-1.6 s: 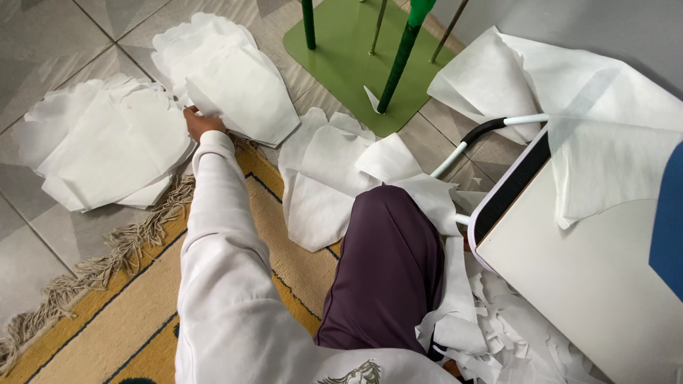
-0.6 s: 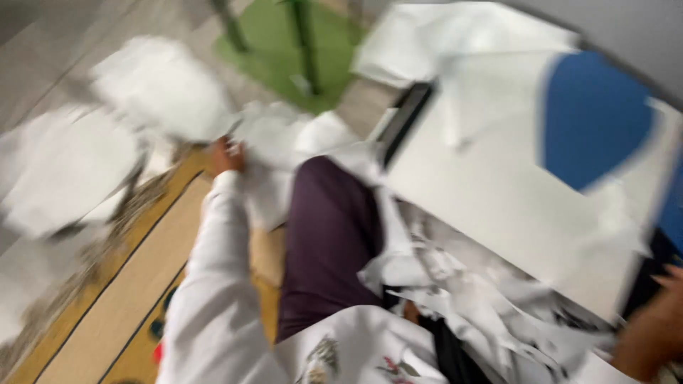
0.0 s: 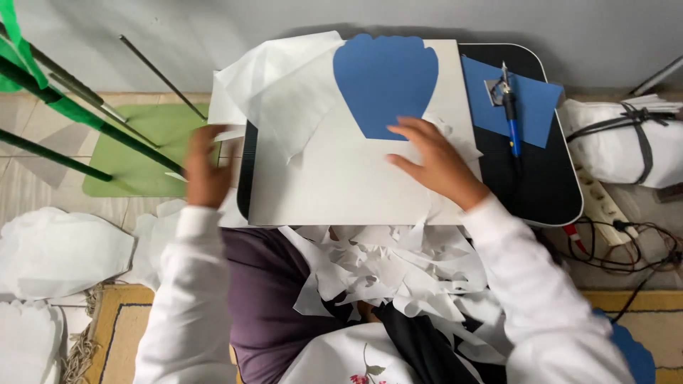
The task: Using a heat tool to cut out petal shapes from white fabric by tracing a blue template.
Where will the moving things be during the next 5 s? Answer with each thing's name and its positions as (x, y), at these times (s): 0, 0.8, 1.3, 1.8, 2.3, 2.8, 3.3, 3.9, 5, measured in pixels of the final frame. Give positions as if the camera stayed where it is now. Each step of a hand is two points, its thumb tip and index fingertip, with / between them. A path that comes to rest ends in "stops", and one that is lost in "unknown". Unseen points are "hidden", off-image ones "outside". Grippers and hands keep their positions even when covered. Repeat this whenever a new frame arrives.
blue petal template: (385, 85) (388, 185) (585, 193) (498, 147) (391, 90) (360, 102) (354, 118) (364, 139) (348, 150)
white fabric sheet: (286, 87) (304, 91) (311, 105) (349, 140) (360, 150) (351, 152) (357, 151) (360, 143) (344, 132)
white fabric scrap: (448, 144) (462, 186) (606, 279) hidden hidden hidden hidden hidden hidden
left hand: (234, 144)/(224, 125) (314, 140)/(309, 132) (348, 131)/(338, 100) (411, 198)/(396, 153) (324, 252)/(309, 208) (310, 223)/(314, 210) (311, 218)/(309, 207) (307, 215)/(308, 207) (309, 220)/(312, 209)
right hand: (391, 159)/(389, 129) (455, 230)/(436, 229) (642, 329)/(671, 268) unknown

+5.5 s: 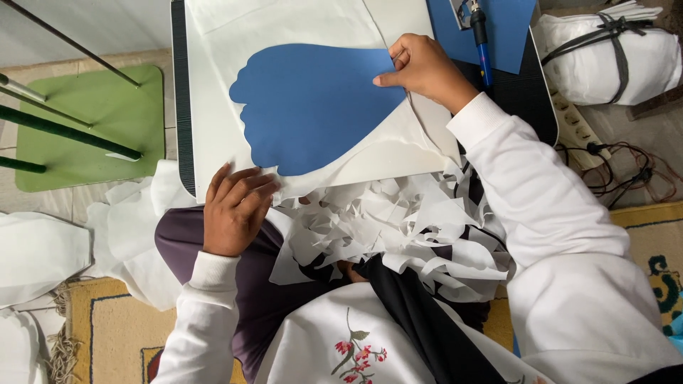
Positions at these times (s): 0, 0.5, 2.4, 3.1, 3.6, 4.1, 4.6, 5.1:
blue petal template: (314, 107) (312, 103) (326, 121) stops
black-framed eyeglasses: hidden hidden hidden hidden (390, 345) (356, 288) (329, 305) (233, 293)
right hand: (376, 83)/(390, 60) (378, 82)/(379, 46) (654, 366)/(652, 361) (623, 274)/(623, 286) (551, 350)/(555, 330) (432, 263)/(423, 269) (329, 345)/(300, 285) (240, 330)/(223, 299)

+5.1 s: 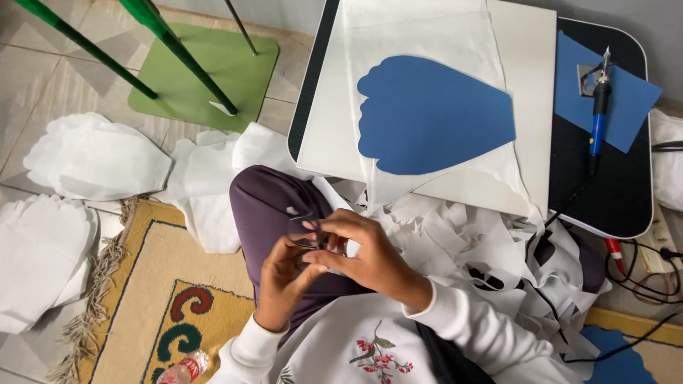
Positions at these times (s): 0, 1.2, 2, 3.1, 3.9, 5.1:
blue petal template: (429, 115) (429, 115) (429, 115) (419, 131) (424, 123) (421, 125)
white fabric sheet: (425, 87) (425, 87) (425, 87) (425, 87) (425, 87) (420, 111)
black-framed eyeglasses: (306, 235) (266, 105) (265, 96) (273, 106) stops
left hand: (325, 273)/(315, 239) (263, 123)/(259, 117) (261, 112)/(252, 103) (471, 162)/(463, 115) (459, 183)/(464, 120) (360, 186)/(362, 186)
right hand: (311, 263)/(308, 230) (359, 259)/(350, 236) (390, 264)/(381, 240) (504, 191)/(506, 174) (501, 186)/(506, 168) (431, 174)/(434, 151)

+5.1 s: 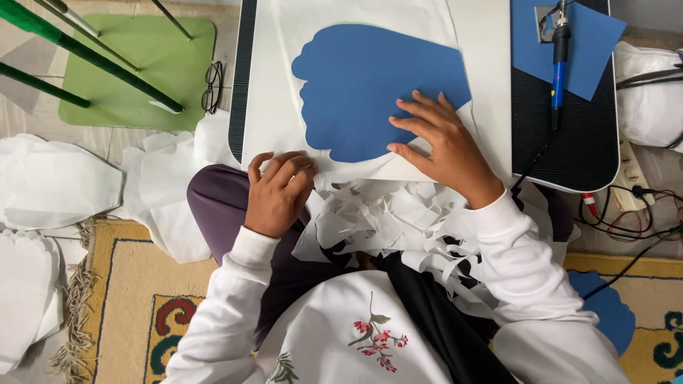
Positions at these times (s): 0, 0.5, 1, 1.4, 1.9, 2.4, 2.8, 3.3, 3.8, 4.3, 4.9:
white fabric sheet: (371, 75) (369, 76) (370, 79) (372, 80) (373, 81) (373, 82) (374, 60) stops
left hand: (314, 172)/(317, 171) (317, 174)/(322, 167) (318, 174)/(320, 166) (324, 182)/(330, 171) (322, 181)/(333, 170) (322, 181)/(334, 171) (315, 177)/(322, 165) (299, 125)/(306, 102) (300, 123)/(304, 104) (308, 126)/(308, 103) (334, 127)/(307, 94)
right hand: (390, 147)/(390, 121) (392, 147)/(390, 123) (392, 146)/(391, 123) (390, 150)/(392, 125) (400, 148)/(395, 129) stops

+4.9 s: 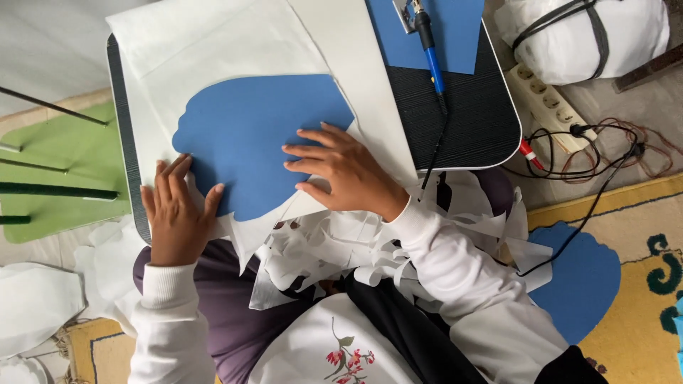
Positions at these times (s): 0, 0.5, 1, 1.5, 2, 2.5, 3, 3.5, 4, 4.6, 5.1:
white fabric sheet: (237, 98) (237, 98) (237, 98) (237, 98) (237, 98) (224, 95) stops
left hand: (225, 183)/(190, 160) (226, 181)/(194, 156) (239, 177)/(198, 145) (283, 155)/(267, 115) stops
right hand: (300, 184)/(288, 168) (300, 183)/(289, 167) (300, 181)/(292, 166) (296, 183)/(285, 167) (301, 163)/(286, 151) (348, 125)/(355, 121) (328, 123)/(339, 84) (334, 131)/(331, 86) (346, 129)/(343, 99) (348, 128)/(343, 110) (348, 128)/(344, 110)

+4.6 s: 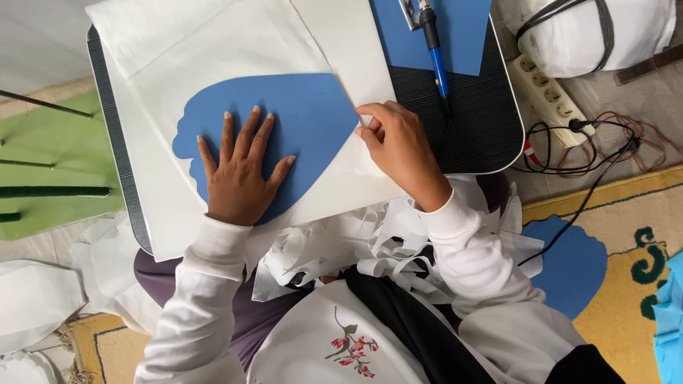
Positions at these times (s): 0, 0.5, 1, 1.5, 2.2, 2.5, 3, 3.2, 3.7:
white fabric sheet: (235, 97) (236, 97) (237, 95) (236, 92) (256, 110) (258, 108) (253, 99) (259, 104) (264, 102)
left hand: (294, 155)/(272, 114) (296, 155)/(273, 114) (296, 153)/(274, 111) (295, 153)/(272, 112) (296, 170)/(274, 120) (291, 179)/(278, 115) (312, 158)/(279, 125) (331, 148)/(283, 129) (335, 151)/(281, 128)

